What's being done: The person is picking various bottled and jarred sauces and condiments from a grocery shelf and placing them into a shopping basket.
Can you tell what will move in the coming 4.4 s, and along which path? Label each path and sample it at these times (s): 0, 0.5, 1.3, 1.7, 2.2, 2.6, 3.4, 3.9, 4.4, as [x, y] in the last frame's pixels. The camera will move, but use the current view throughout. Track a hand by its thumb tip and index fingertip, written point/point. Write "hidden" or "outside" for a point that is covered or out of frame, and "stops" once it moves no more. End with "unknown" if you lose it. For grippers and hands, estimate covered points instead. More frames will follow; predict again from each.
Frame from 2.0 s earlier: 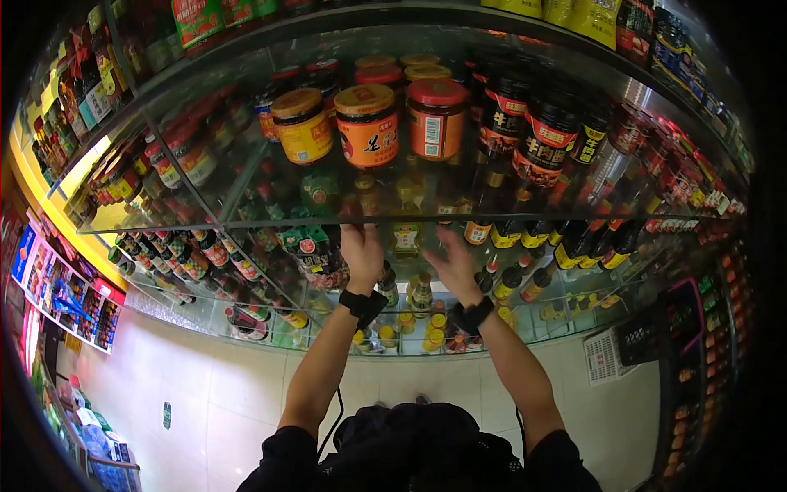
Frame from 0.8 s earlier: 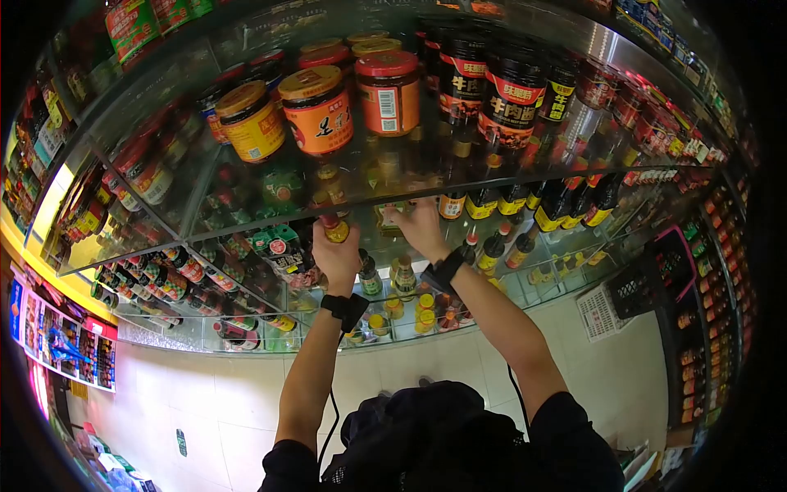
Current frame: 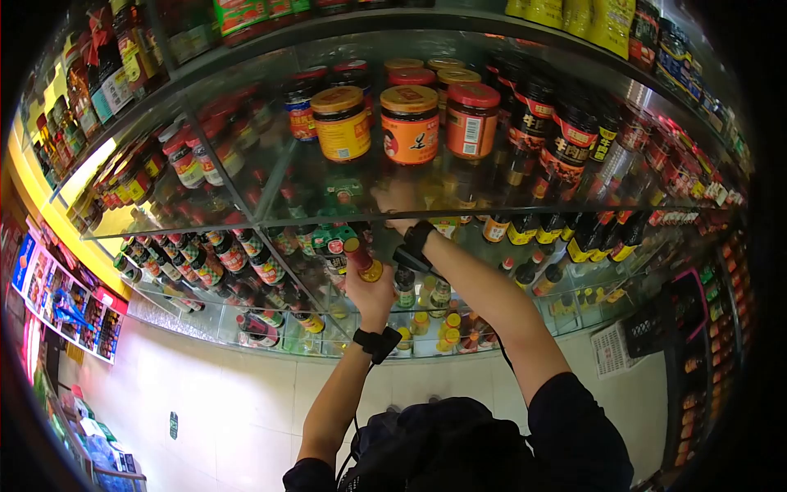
amber oil bottle with red foil neck: [368, 268] [362, 273] [392, 284] [505, 305] [637, 344] [673, 352] [712, 320] [705, 279] [694, 272]
pale yellow oil bottle with red foil neck: hidden hidden [453, 265] [560, 313] [645, 368] [669, 384] [721, 334] [718, 294] [706, 270]
left hand: [386, 260]/[370, 254] [379, 267]/[365, 259] [411, 279]/[399, 270] [520, 302]/[514, 293] [644, 342]/[641, 335] [678, 355]/[676, 348] [714, 322]/[714, 317] [706, 273]/[704, 273] [694, 265]/[693, 266]
right hand: [371, 183]/[390, 164] [372, 179]/[393, 162] [441, 241]/[449, 246] [556, 296]/[558, 298] [648, 355]/[647, 358] [673, 372]/[672, 375] [722, 328]/[723, 329] [719, 284]/[718, 285] [705, 266]/[704, 266]

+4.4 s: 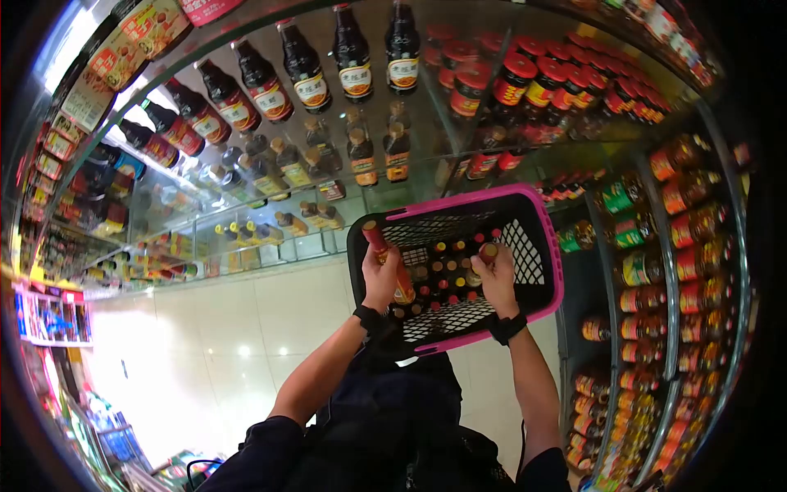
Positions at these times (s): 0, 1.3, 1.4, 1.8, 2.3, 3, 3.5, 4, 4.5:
amber oil bottle with red foil neck: [391, 264] [389, 240] [389, 240] [388, 240] [391, 242] [391, 246] hidden hidden hidden
pale yellow oil bottle with red foil neck: [482, 264] [421, 238] [421, 239] [420, 243] [416, 232] hidden hidden hidden hidden
left hand: [394, 244]/[393, 244] [404, 233]/[398, 229] [404, 233]/[399, 229] [403, 230]/[398, 227] [401, 233]/[396, 230] [399, 238]/[389, 226] [380, 267]/[384, 266] [378, 271]/[383, 269] [389, 285]/[392, 283]
right hand: [476, 254]/[483, 251] [419, 234]/[418, 228] [422, 234]/[420, 229] [424, 239]/[419, 235] [416, 224]/[414, 222] [403, 235]/[409, 231] [402, 248]/[405, 243] stops

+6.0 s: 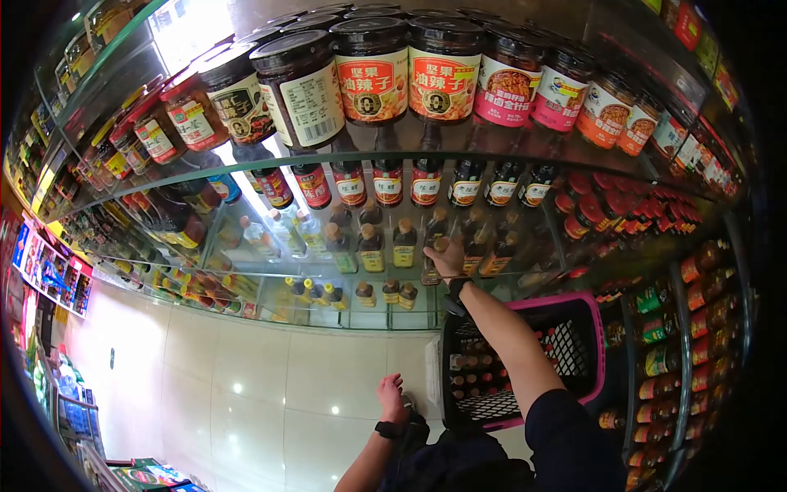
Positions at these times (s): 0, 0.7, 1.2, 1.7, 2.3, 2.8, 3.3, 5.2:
dark square bottle with red and black label: [434, 263] [424, 305] [473, 336] [518, 348] [491, 348] [472, 343] [463, 345] hidden
left hand: [393, 375]/[397, 371] [382, 337]/[387, 340] [445, 339]/[452, 343] [491, 345]/[486, 345] [472, 369]/[478, 366] [476, 364]/[476, 368] [472, 365]/[475, 367] [503, 384]/[503, 386]
right hand: [426, 245]/[436, 240] [448, 277]/[450, 280] [514, 310]/[512, 308] [570, 321]/[566, 327] [513, 323]/[519, 324] [480, 316]/[488, 324] [467, 320]/[469, 324] [540, 359]/[542, 360]

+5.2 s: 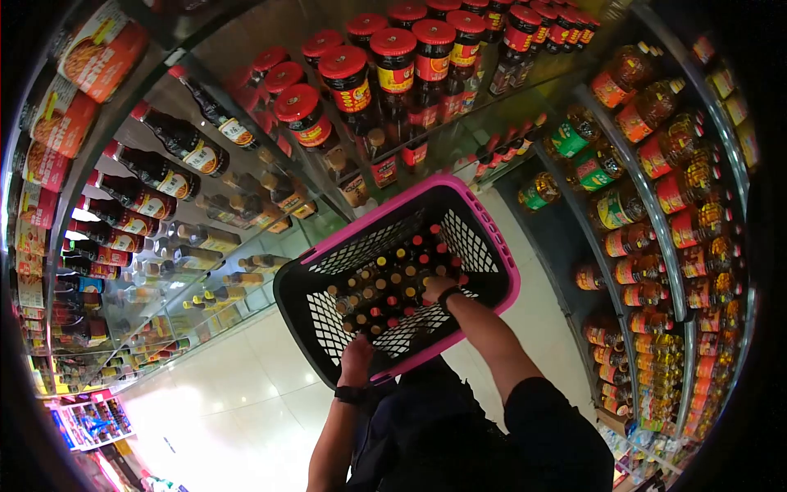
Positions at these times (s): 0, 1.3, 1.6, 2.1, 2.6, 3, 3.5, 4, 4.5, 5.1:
clear bottle with yellow label and cap: hidden [431, 291] [432, 293] [432, 292] [428, 298] [402, 302] [374, 325] [375, 373] [373, 396] [301, 425]
left hand: [368, 344]/[371, 346] [380, 326]/[385, 327] [377, 326]/[379, 328] [379, 332]/[379, 337] [386, 314]/[391, 317] [380, 303]/[402, 300] [350, 336]/[370, 326] [331, 373]/[354, 364] [331, 396]/[346, 386] [271, 424]/[282, 421]
right hand: [428, 289]/[434, 286] [426, 282]/[432, 283] [430, 285]/[435, 279] [429, 285]/[435, 278] [435, 278]/[452, 280] [409, 263]/[426, 264] [382, 257]/[381, 261] [404, 325]/[408, 336] [407, 360]/[409, 374] [309, 395]/[313, 405]

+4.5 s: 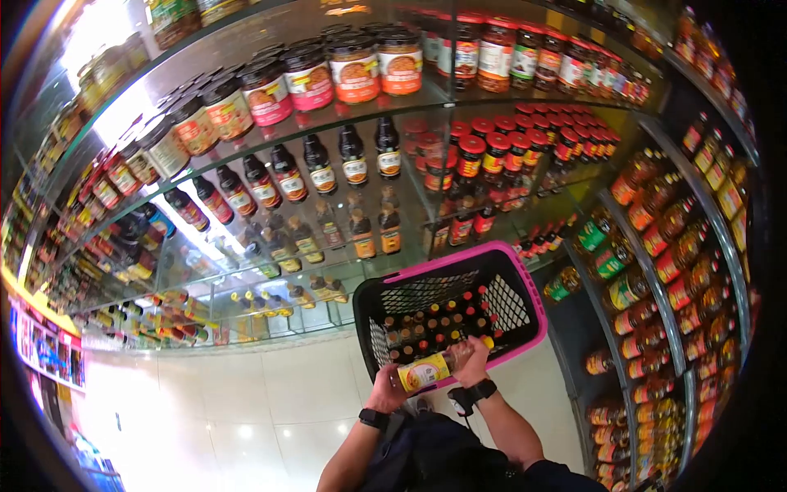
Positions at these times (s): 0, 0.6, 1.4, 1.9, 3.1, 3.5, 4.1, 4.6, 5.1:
clear bottle with yellow label and cap: [437, 367] [366, 391] [226, 384] [214, 349] [484, 428] [577, 403] [618, 314] [604, 256] [585, 210]
left hand: [401, 362]/[411, 361] [316, 397]/[330, 395] [191, 389]/[202, 385] [180, 348]/[193, 346] [466, 435]/[467, 428] [581, 391]/[575, 390] [607, 316]/[604, 300] [595, 254]/[592, 252] [581, 201]/[583, 204]
right hand: [472, 333]/[471, 345] [381, 358]/[382, 369] [218, 353]/[219, 358] [211, 315]/[212, 322] [527, 416]/[523, 423] [609, 392]/[605, 398] [646, 295]/[643, 297] [631, 232]/[627, 235] [603, 201]/[602, 197]

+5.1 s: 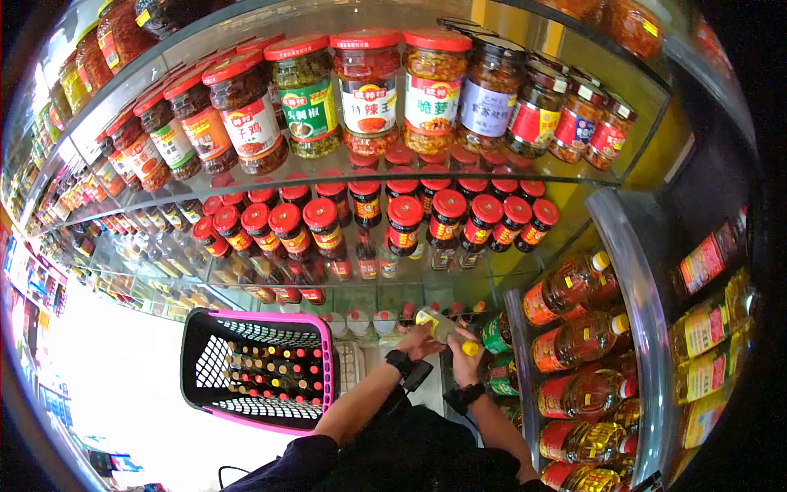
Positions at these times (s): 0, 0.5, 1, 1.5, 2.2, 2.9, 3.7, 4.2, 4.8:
clear bottle with yellow label and cap: [443, 330] [424, 292] [426, 284] hidden hidden [424, 268] stops
left hand: [429, 319]/[437, 321] [425, 291]/[426, 286] [420, 285]/[426, 287] [425, 277]/[429, 269] [418, 275]/[421, 267] [407, 282]/[405, 278] [420, 393]/[423, 399] [343, 446]/[342, 452] [217, 449]/[217, 454]
right hand: [452, 336]/[457, 328] [419, 286]/[419, 277] [414, 271]/[415, 262] [411, 247]/[414, 243] [407, 241]/[414, 235] [419, 262]/[428, 251] [453, 410]/[450, 411] [411, 450]/[411, 449] [278, 432]/[272, 433]

